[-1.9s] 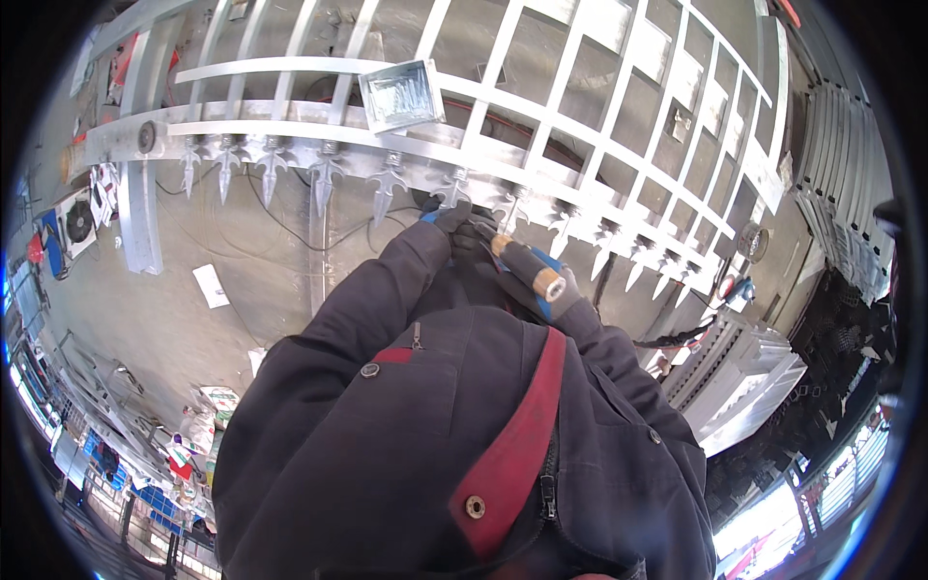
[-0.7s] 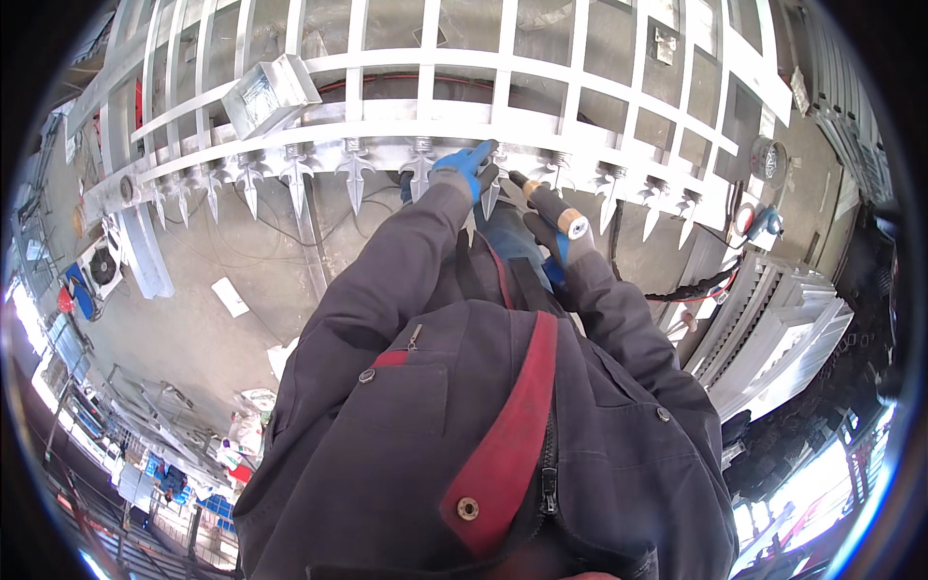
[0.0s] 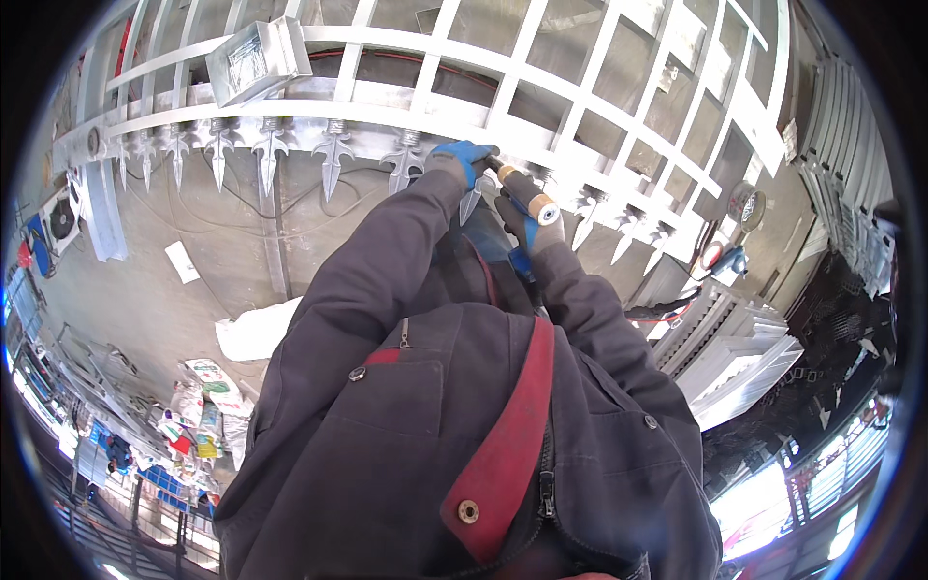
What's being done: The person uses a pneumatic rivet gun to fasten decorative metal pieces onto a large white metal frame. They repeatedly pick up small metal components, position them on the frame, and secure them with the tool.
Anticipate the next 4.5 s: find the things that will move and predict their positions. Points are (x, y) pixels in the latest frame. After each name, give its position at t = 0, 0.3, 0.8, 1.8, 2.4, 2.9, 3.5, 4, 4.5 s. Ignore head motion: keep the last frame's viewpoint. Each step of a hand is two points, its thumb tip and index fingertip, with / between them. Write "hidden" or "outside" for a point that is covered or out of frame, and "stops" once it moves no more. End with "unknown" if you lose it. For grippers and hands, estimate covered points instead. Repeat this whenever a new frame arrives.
pneumatic rivet gun: (523, 197) (525, 199) (528, 203) (531, 201) (542, 194) (546, 217) (575, 254) (534, 217) (535, 216)
left hand: (484, 165)/(493, 150) (486, 167)/(496, 151) (491, 167)/(500, 151) (501, 167)/(507, 152) (505, 165)/(510, 154) (500, 165)/(508, 151) stops
right hand: (495, 205)/(507, 194) (498, 208)/(509, 201) (500, 209)/(508, 201) (500, 208)/(511, 207) (510, 204)/(516, 206) (512, 223)/(518, 214) (547, 246)/(544, 231) (500, 222)/(506, 214) (501, 220)/(507, 214)

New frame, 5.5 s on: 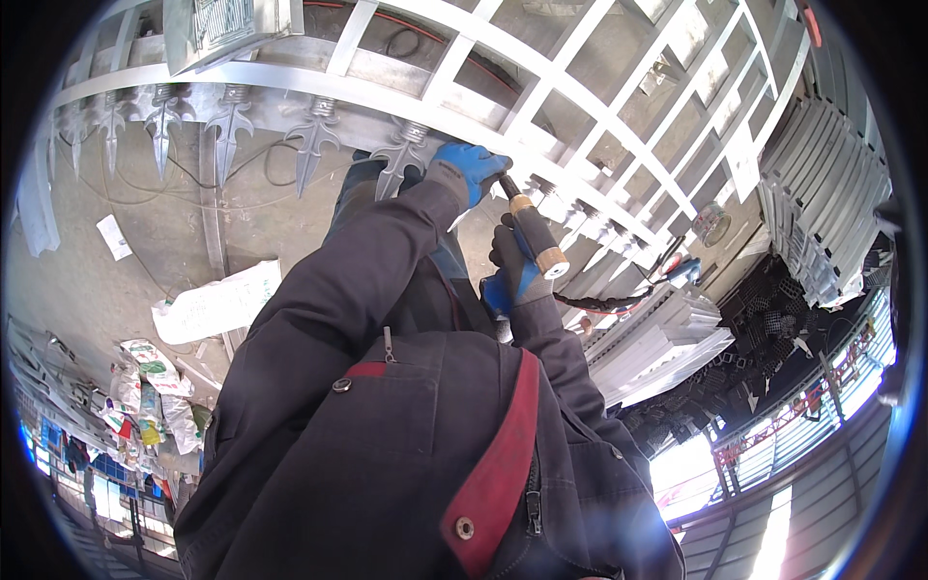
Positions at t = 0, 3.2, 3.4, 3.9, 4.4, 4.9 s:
pneumatic rivet gun: (531, 232) (535, 238) (535, 222) (532, 205) (522, 201) (524, 197)
left hand: (493, 175)/(509, 162) (501, 179)/(513, 168) (491, 180)/(504, 158) (477, 207)/(480, 213) stops
right hand: (497, 232)/(501, 224) (499, 237)/(505, 225) (501, 226)/(506, 216) (497, 206)/(502, 207) stops

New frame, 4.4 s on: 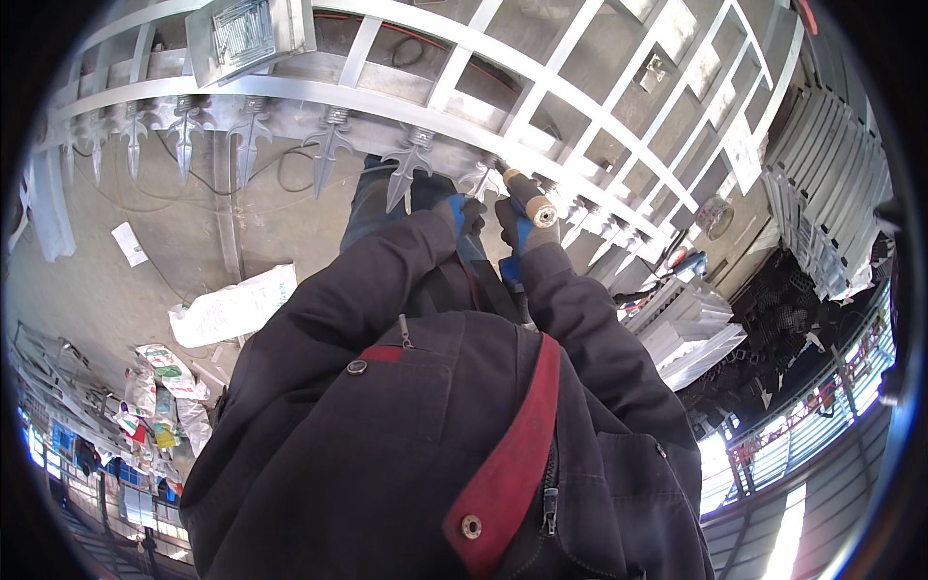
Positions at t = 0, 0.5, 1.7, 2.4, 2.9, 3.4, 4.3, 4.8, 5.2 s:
pneumatic rivet gun: (525, 199) (526, 195) (500, 234) (472, 229) (506, 260) (541, 284) (568, 252) (567, 241) (565, 238)
left hand: (482, 205)/(483, 212) (485, 203)/(484, 212) (450, 169)/(467, 189) (424, 172)/(430, 188) (329, 108)/(330, 130) (365, 122)/(390, 139) (537, 190)/(544, 176) (535, 190)/(550, 178) (540, 193)/(553, 181)
right hand: (497, 205)/(504, 211) (496, 203)/(504, 208) (478, 245)/(484, 222) (460, 252)/(468, 222) (473, 277)/(478, 244) (511, 291)/(516, 265) (546, 254)/(546, 247) (544, 240)/(541, 234) (539, 241)/(543, 228)

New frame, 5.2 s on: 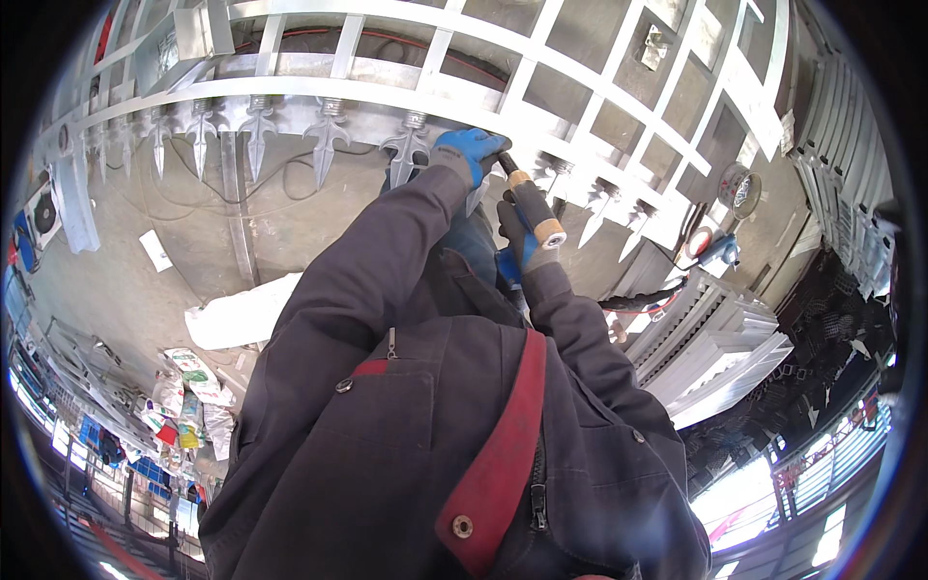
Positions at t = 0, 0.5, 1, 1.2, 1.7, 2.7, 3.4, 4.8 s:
pneumatic rivet gun: (531, 207) (529, 182) (534, 173) (534, 173) (535, 180) (535, 176) (508, 212) (549, 268)
left hand: (496, 158)/(509, 144) (470, 174)/(471, 156) (489, 190)/(492, 202) (490, 189)/(496, 199) (494, 194)/(496, 205) (493, 188)/(496, 204) (458, 153)/(481, 173) (199, 53)/(191, 61)
right hand: (497, 213)/(504, 199) (503, 190)/(513, 189) (500, 181)/(509, 187) (500, 183)/(510, 188) (504, 190)/(514, 198) (501, 185)/(512, 193) (479, 224)/(483, 201) (511, 273)/(518, 252)

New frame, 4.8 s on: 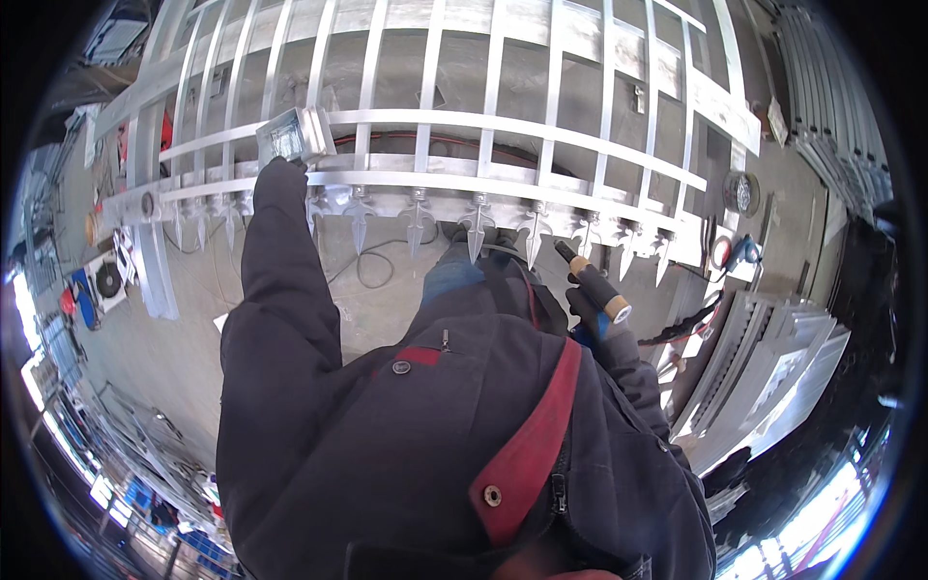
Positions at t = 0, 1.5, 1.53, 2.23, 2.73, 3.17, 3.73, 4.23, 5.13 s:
pneumatic rivet gun: (594, 287) (648, 298) (647, 296) (628, 268) (624, 256) (623, 255) (613, 238) stops
square metal box of rivets: (294, 138) (449, 150) (450, 151) (469, 157) stops
left hand: (300, 149)/(288, 156) (432, 166)/(440, 168) (434, 166)/(441, 167) (586, 229)/(588, 214) (586, 224)/(592, 216) (587, 228)/(591, 218) (569, 252)/(557, 247) (584, 258)/(585, 267) (585, 254)/(586, 264)
right hand: (568, 297)/(570, 281) (634, 307)/(632, 284) (632, 306)/(631, 283) (608, 273)/(607, 268) (603, 258)/(601, 257) (603, 258)/(603, 255) (597, 248)/(603, 248) (599, 254)/(604, 258) (598, 246)/(605, 255)

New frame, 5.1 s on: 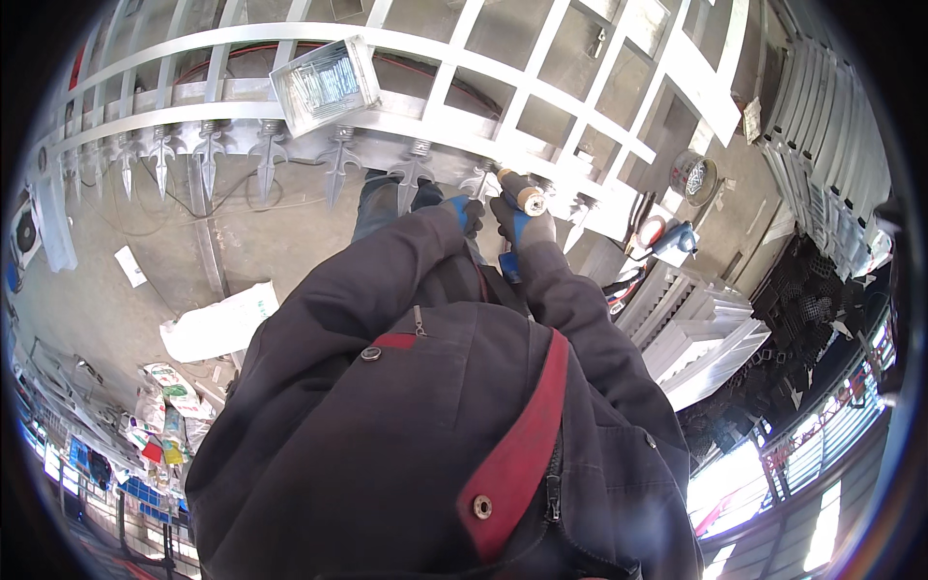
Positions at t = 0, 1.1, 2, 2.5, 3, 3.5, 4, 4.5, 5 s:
pneumatic rivet gun: (519, 193) (509, 239) (512, 293) (569, 294) (581, 257) (565, 233) (563, 221) stops
left hand: (481, 206)/(481, 216) (469, 184)/(483, 206) (352, 129)/(367, 145) (447, 212)/(452, 222) (540, 189)/(540, 171) (532, 189)/(543, 177) (532, 193)/(536, 180) (527, 216)/(526, 227) (525, 217)/(523, 229)
right hand: (494, 202)/(504, 212) (486, 248)/(491, 231) (477, 301)/(475, 272) (539, 295)/(540, 285) (559, 258)/(559, 247) (546, 238)/(547, 224) (544, 229)/(549, 223) stops

